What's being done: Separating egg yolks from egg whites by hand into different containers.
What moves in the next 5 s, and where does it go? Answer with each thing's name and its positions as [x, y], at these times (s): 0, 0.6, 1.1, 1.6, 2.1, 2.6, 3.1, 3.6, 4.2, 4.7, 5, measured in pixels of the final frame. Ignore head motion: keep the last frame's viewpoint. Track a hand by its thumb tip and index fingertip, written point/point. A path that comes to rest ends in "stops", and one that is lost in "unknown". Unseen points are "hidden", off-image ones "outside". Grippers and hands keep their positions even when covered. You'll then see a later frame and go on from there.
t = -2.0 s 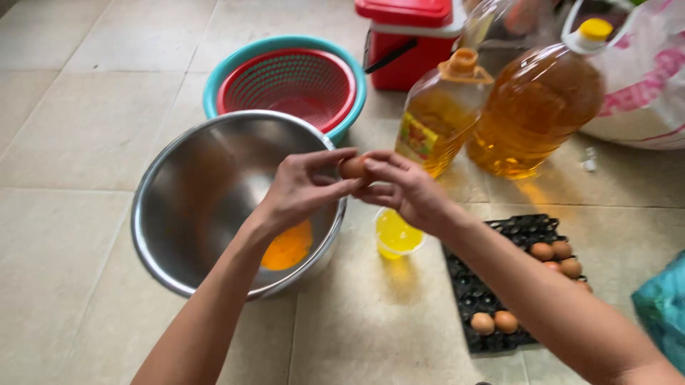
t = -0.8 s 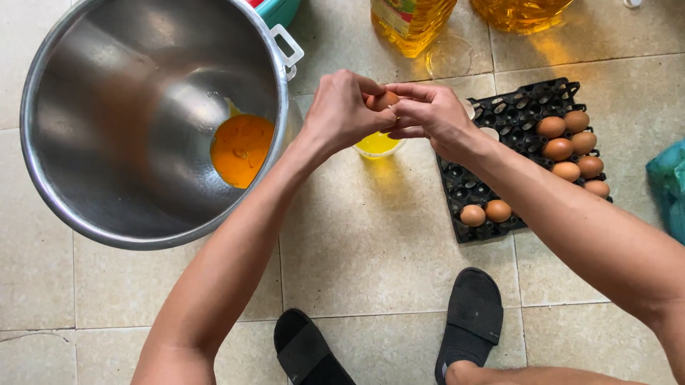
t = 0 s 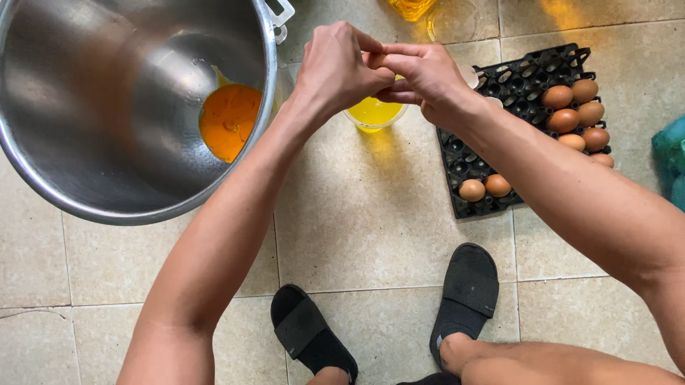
brown egg / eggshell: [377, 62] [375, 78] [369, 78] [366, 77] [382, 72] [371, 79] [381, 72] [375, 68] [378, 122] [383, 126] [389, 100]
brown eggshell half: hidden [354, 72] [353, 80] [363, 80] [361, 80] [358, 75] [348, 77] [363, 76] [354, 69] [348, 64] [339, 33]
left hand: [382, 71]/[375, 60] [360, 46]/[360, 46] [348, 90]/[348, 67] [356, 87]/[359, 66] [352, 87]/[355, 66] [360, 85]/[356, 59] [352, 89]/[346, 64] [352, 84]/[352, 60] [344, 78]/[346, 56] [338, 76]/[339, 50] [319, 54]/[325, 15]
right hand: [382, 60]/[369, 55] [393, 80]/[372, 57] [391, 77]/[376, 57] [378, 85]/[371, 51] [389, 81]/[378, 50] [390, 83]/[380, 59] [399, 74]/[388, 53] [380, 83]/[378, 44] [385, 130]/[376, 34] [386, 132]/[381, 34] [394, 110]/[381, 31]

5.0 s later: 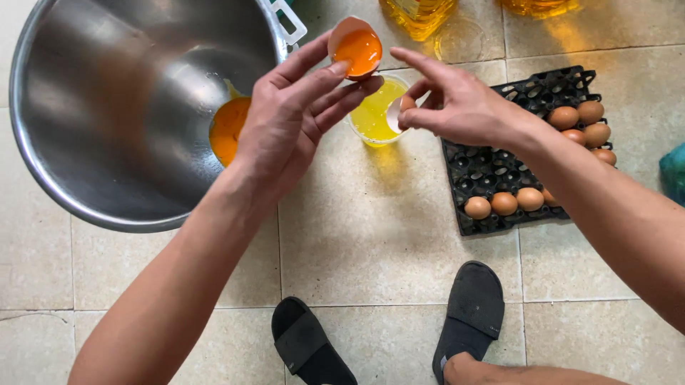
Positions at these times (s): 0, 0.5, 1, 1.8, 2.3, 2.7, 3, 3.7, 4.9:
brown egg / eggshell: [401, 111] [348, 36] [427, 29] [535, 19] [540, 123] stops
brown eggshell half: [355, 48] [229, 115] [207, 72] hidden hidden hidden hidden hidden hidden
clear plastic cup of egg whites: [379, 111] [379, 111] [379, 111] [379, 111] [379, 111] [379, 111] [379, 111] [379, 111] [407, 132]
clear plastic lid: [457, 41] [457, 41] [457, 41] [457, 41] [457, 41] [457, 41] [457, 41] [457, 41] [413, 115]
left hand: [336, 67]/[343, 32] [218, 117]/[225, 99] [201, 83]/[196, 54] [253, 73]/[261, 34] [263, 86]/[269, 62] [252, 99]/[250, 67] [272, 80]/[264, 38] [298, 127]/[292, 91] [430, 159]/[387, 119]
right hand: [405, 121]/[395, 47] [371, 38]/[346, 8] [300, 72]/[296, 72] [525, 40]/outside [552, 40]/[559, 25] [594, 41]/[600, 27] [606, 102]/[612, 94] [527, 49]/[537, 57] [397, 144]/[397, 87]

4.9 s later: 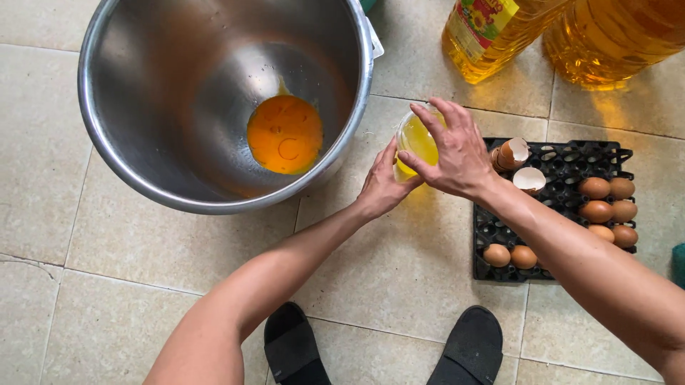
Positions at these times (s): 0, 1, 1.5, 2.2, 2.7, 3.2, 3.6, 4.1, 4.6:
clear plastic cup of egg whites: [418, 144] [417, 137] [425, 15] hidden hidden hidden hidden hidden hidden
clear plastic lid: [424, 133] [422, 130] [436, 26] hidden hidden hidden hidden hidden hidden
left hand: [427, 181]/[395, 132] [399, 196]/[389, 157] [353, 295]/[349, 243] unknown
right hand: [401, 156]/[415, 102] [420, 175]/[402, 111] [451, 142]/[422, 44] unknown

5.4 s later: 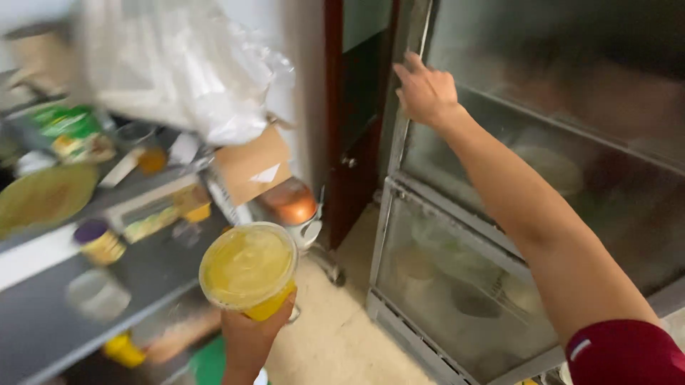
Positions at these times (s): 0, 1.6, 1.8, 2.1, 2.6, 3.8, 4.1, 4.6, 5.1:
clear plastic cup of egg whites: [252, 273] [414, 76] [445, 69] [579, 41] outside [680, 87] [657, 98] [661, 91] [665, 94]
clear plastic lid: [248, 265] [424, 59] [464, 43] [614, 4] outside outside [669, 78] [670, 74] [679, 74]
glass refrigerator door: [546, 139] hidden outside stops
left hand: [290, 298]/[275, 278] [411, 100]/[421, 73] [444, 89]/[456, 62] [578, 73]/[587, 40] outside outside/[671, 122] outside/[671, 123] outside/[674, 113] outside/[677, 111]

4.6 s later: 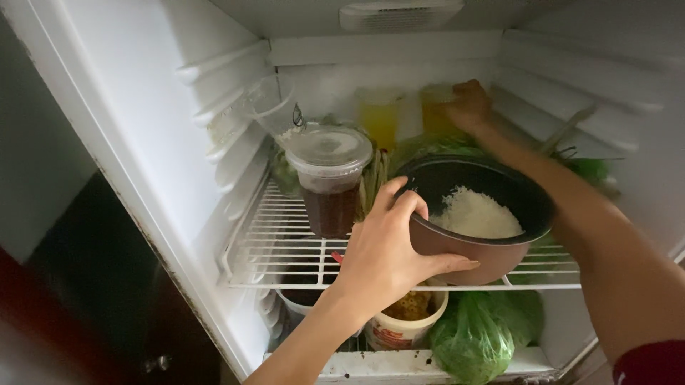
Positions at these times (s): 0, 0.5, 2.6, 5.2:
green plastic bag of vegetables: [455, 150] [455, 150] [482, 216] hidden
left hand: [468, 271]/[417, 219] [466, 274]/[415, 221] [103, 199]/[113, 182] unknown
right hand: [430, 109]/[456, 91] [439, 111]/[459, 101] [565, 221]/[584, 213] unknown

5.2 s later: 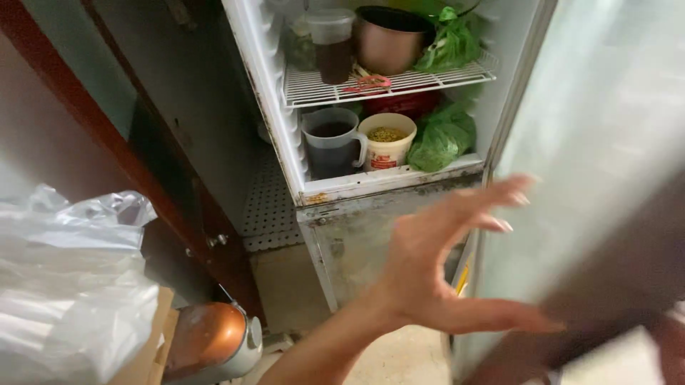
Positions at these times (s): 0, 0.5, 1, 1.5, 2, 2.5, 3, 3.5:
glass refrigerator door: [583, 182] [446, 83] hidden hidden hidden hidden hidden hidden
right hand: [632, 348]/[582, 270] [604, 349]/[602, 313] outside outside outside outside outside outside

